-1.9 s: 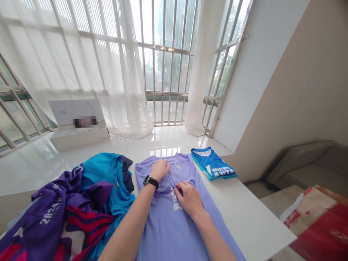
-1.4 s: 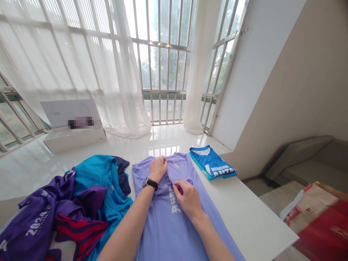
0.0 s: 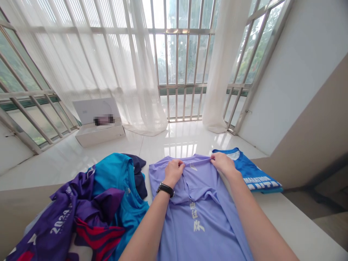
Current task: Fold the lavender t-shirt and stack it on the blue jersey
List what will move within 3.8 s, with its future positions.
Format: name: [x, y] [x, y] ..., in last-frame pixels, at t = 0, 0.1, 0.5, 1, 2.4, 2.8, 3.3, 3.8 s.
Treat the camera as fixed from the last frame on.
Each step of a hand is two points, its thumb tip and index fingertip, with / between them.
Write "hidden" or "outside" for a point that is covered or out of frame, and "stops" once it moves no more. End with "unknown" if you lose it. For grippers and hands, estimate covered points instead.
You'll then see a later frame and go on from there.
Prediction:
lavender t-shirt: [196, 214] [196, 215] [196, 215] [197, 216] [196, 212] [197, 215] [196, 224] [194, 222]
left hand: [183, 165]/[183, 165] [182, 164]/[183, 164] [184, 172]/[186, 170] [188, 186]/[192, 186] [204, 181]/[196, 167] [199, 178]/[196, 166] [191, 182]/[184, 168] [190, 186]/[181, 170]
right hand: [212, 160]/[210, 160] [212, 159]/[211, 160] [209, 161]/[208, 158] [210, 162]/[205, 160] [205, 156]/[205, 155] [196, 172]/[197, 163] [191, 180]/[192, 167] [189, 183]/[192, 168]

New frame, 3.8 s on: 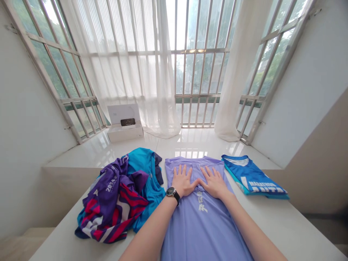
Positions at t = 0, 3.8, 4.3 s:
lavender t-shirt: [201, 212] outside [213, 252]

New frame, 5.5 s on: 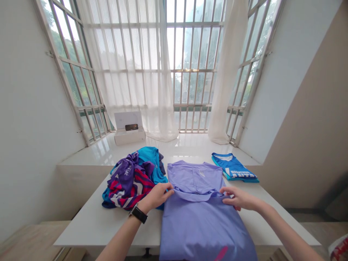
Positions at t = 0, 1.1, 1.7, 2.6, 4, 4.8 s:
left hand: [174, 191]/[173, 194] [174, 194]/[173, 195] [174, 200]/[174, 196] [172, 196]/[171, 194] [170, 201]/[169, 195] [170, 198]/[170, 195]
right hand: [221, 201]/[221, 197] [224, 195]/[232, 201] [225, 193]/[227, 197] [216, 195]/[219, 198] [223, 199]/[226, 201] [223, 195]/[225, 195]

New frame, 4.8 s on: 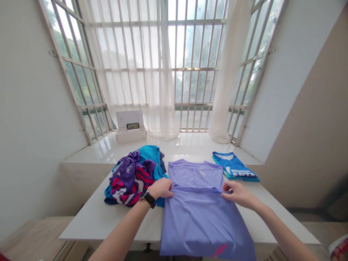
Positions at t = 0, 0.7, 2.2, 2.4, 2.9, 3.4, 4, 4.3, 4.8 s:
lavender t-shirt: [202, 210] [202, 211] [199, 200] [198, 197] [199, 205] [212, 211] [206, 199] [206, 199] [202, 200]
left hand: [171, 195]/[170, 193] [173, 195]/[182, 197] [190, 195]/[187, 180] [189, 190]/[186, 176] [181, 245]/[188, 221] [178, 205]/[179, 208] [177, 176]/[174, 180] [175, 177]/[177, 170] [195, 214]/[191, 199]
right hand: [223, 194]/[225, 194] [232, 203]/[229, 202] [206, 195]/[208, 183] [207, 189]/[208, 178] [246, 248]/[232, 227] [262, 224]/[251, 216] [223, 183]/[224, 186] [225, 182]/[226, 180] [205, 198]/[209, 191]

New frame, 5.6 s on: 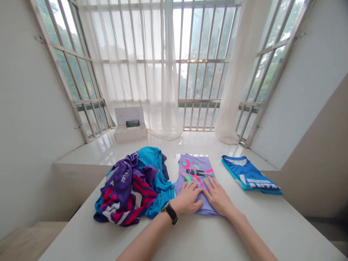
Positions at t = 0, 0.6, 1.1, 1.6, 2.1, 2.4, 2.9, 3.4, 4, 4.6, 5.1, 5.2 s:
lavender t-shirt: [197, 183] [197, 182] [198, 182] [199, 181] [198, 179] [198, 179] [198, 180] [196, 181] [211, 210] [222, 218] [222, 204] [220, 204]
left hand: [203, 202]/[204, 190] [195, 198]/[197, 187] [179, 201]/[183, 201] [189, 191]/[187, 190] [194, 202]/[194, 204] [192, 195]/[194, 196] [194, 196]/[195, 185] [196, 204]/[198, 193] [202, 212]/[197, 215] [207, 227]/[210, 208] [187, 197]/[195, 193] [185, 196]/[193, 192]
right hand: [204, 190]/[203, 180] [201, 192]/[201, 181] [204, 190]/[204, 182] [198, 193]/[199, 199] [200, 186]/[202, 193] [198, 195]/[196, 193] [205, 187]/[200, 187] [201, 200]/[202, 186] [196, 240]/[208, 223] [235, 225]/[235, 216] [217, 216]/[227, 220] [213, 214]/[221, 219]

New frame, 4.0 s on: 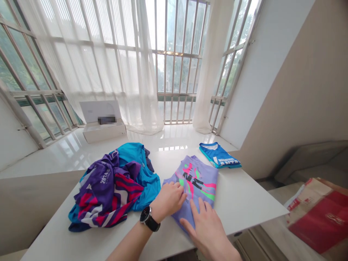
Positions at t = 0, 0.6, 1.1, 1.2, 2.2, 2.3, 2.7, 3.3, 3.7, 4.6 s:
lavender t-shirt: [193, 190] [202, 194] [202, 183] [200, 184] [188, 196] [186, 198] [185, 189] [181, 174] [176, 170] [175, 169]
left hand: [186, 194]/[182, 197] [191, 205]/[192, 188] [172, 184]/[179, 179] [171, 184]/[178, 179] [172, 179]/[171, 175] [173, 180]/[172, 175] [182, 188]/[179, 174] [179, 186]/[178, 174] [177, 184]/[178, 177] [180, 189]/[177, 178]
right hand: [182, 218]/[191, 201] [211, 197]/[211, 190] [198, 193]/[206, 195] [195, 192]/[201, 195] [180, 198]/[189, 184] [181, 194]/[185, 185] [179, 176]/[181, 167] [180, 169]/[178, 165] [185, 184]/[183, 177] [190, 176]/[188, 177]

